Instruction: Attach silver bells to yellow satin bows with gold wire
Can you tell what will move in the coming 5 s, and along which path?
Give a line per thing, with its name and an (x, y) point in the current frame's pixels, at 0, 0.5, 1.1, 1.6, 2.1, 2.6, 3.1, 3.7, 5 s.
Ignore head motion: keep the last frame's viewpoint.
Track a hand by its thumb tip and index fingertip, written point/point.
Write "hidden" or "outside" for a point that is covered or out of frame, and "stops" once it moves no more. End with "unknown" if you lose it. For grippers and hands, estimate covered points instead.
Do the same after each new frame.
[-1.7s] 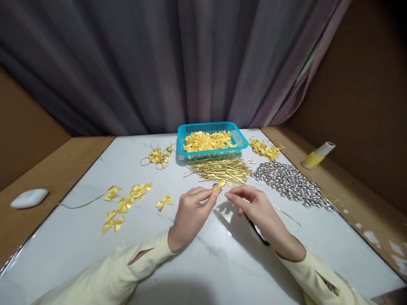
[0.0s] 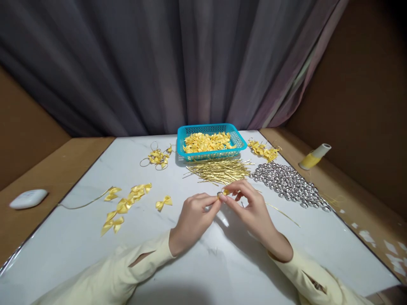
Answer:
yellow satin bow with silver bell and gold wire: (223, 194) (223, 195) (220, 189) (220, 188) (220, 189) (215, 186) (216, 186) (217, 186) (225, 198)
left hand: (220, 201)/(223, 210) (224, 202)/(225, 211) (220, 191)/(219, 208) (216, 198)/(220, 200) (215, 202)/(222, 200) (216, 194)/(218, 205) (217, 193)/(221, 202) (219, 193)/(223, 200) (223, 202)/(226, 212)
right hand: (225, 197)/(223, 194) (228, 192)/(227, 196) (233, 187)/(235, 193) (221, 192)/(211, 203) (227, 189)/(225, 192) (223, 199)/(224, 206) (221, 202)/(216, 202) (244, 182)/(242, 185) (244, 181)/(248, 190)

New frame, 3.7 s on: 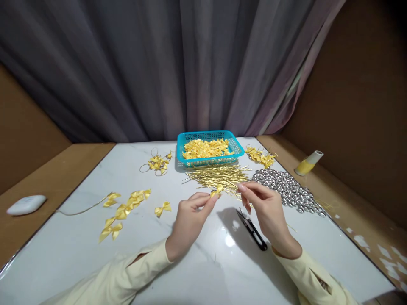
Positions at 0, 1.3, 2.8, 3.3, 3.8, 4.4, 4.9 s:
yellow satin bow with silver bell and gold wire: (217, 191) (224, 203) (223, 210) (221, 212) (221, 210) (222, 209) (221, 204)
left hand: (218, 198)/(222, 205) (222, 207)/(225, 217) (222, 205)/(224, 223) (223, 200)/(223, 214) (222, 207)/(221, 217) (220, 206)/(224, 215) (218, 203)/(221, 215)
right hand: (242, 188)/(240, 190) (242, 187)/(246, 195) (230, 205)/(231, 213) (231, 206)/(226, 213) (229, 204)/(226, 211) (230, 201)/(228, 207) (235, 194)/(234, 197)

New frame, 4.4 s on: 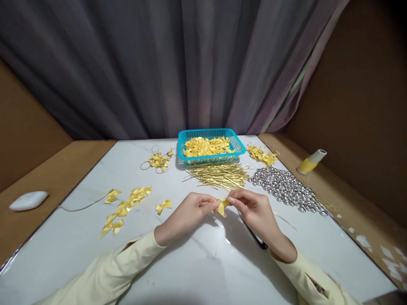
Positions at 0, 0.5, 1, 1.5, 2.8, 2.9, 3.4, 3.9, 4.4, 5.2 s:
yellow satin bow with silver bell and gold wire: (223, 207) (222, 202) (220, 200) (219, 198) (224, 199) (224, 199) (225, 201) (220, 196) (216, 191) (207, 196)
left hand: (220, 204)/(224, 213) (218, 201)/(221, 213) (218, 199)/(220, 209) (217, 199)/(220, 208) (220, 206)/(226, 210) (221, 207)/(227, 210) (223, 209)/(229, 211) (221, 202)/(225, 207) (215, 195)/(218, 201) (207, 195)/(210, 203)
right hand: (231, 199)/(229, 205) (236, 192)/(234, 195) (229, 199)/(228, 199) (223, 204)/(222, 205) (224, 207)/(221, 212) (225, 207)/(223, 212) (224, 210)/(226, 216) (225, 208)/(227, 209) (227, 211)/(228, 208) (218, 199)/(215, 203)

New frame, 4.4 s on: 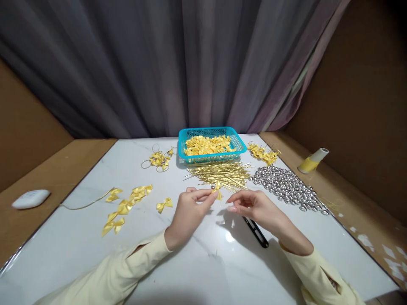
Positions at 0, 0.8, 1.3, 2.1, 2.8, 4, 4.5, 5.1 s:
yellow satin bow with silver bell and gold wire: (217, 190) (208, 195) (217, 182) (221, 181) (224, 184) (220, 180) stops
left hand: (216, 193)/(218, 199) (208, 194)/(211, 202) (216, 184)/(220, 191) (220, 188)/(224, 193) (222, 191)/(227, 192) (219, 187)/(223, 189) stops
right hand: (228, 209)/(229, 207) (219, 198)/(216, 202) (220, 187)/(220, 186) (220, 191)/(220, 198) (222, 192)/(221, 199) (222, 193)/(223, 195) (222, 190)/(221, 194) (225, 189)/(224, 191)

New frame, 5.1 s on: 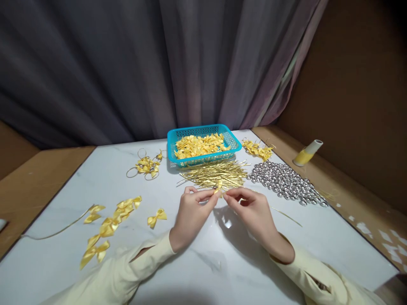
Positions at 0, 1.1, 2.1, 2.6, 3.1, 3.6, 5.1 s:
yellow satin bow with silver bell and gold wire: (218, 188) (221, 189) (219, 189) (218, 187) (225, 191) (221, 188) (224, 197)
left hand: (219, 194)/(222, 198) (219, 192)/(223, 197) (220, 189)/(223, 198) (219, 187)/(222, 195) (224, 197)/(230, 201) (221, 191)/(224, 197) (223, 195)/(225, 201)
right hand: (225, 196)/(224, 198) (233, 199)/(230, 201) (228, 206)/(226, 204) (227, 204)/(225, 206) (224, 203)/(224, 207) (232, 192)/(229, 196) (239, 189)/(233, 194)

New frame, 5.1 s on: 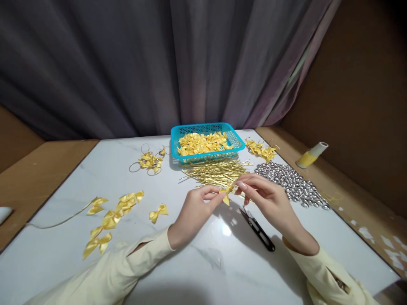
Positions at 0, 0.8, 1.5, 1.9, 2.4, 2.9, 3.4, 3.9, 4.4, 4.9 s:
yellow satin bow with silver bell and gold wire: (226, 194) (230, 203) (226, 224) (223, 216) (228, 222) (225, 204) (225, 198) stops
left hand: (226, 193)/(227, 199) (230, 202)/(234, 200) (224, 219)/(229, 219) (223, 222)/(226, 206) (229, 219)/(231, 222) (224, 200)/(222, 204) (224, 199)/(222, 203) (226, 203)/(224, 208) (225, 200)/(224, 204) (223, 200)/(221, 205)
right hand: (242, 187)/(236, 192) (245, 188)/(240, 194) (227, 196)/(228, 203) (228, 199)/(227, 205) (232, 197)/(231, 205) (236, 206)/(235, 210) (229, 209)/(229, 210) (228, 206)/(230, 207) (232, 201)/(235, 202) (245, 190)/(245, 191)

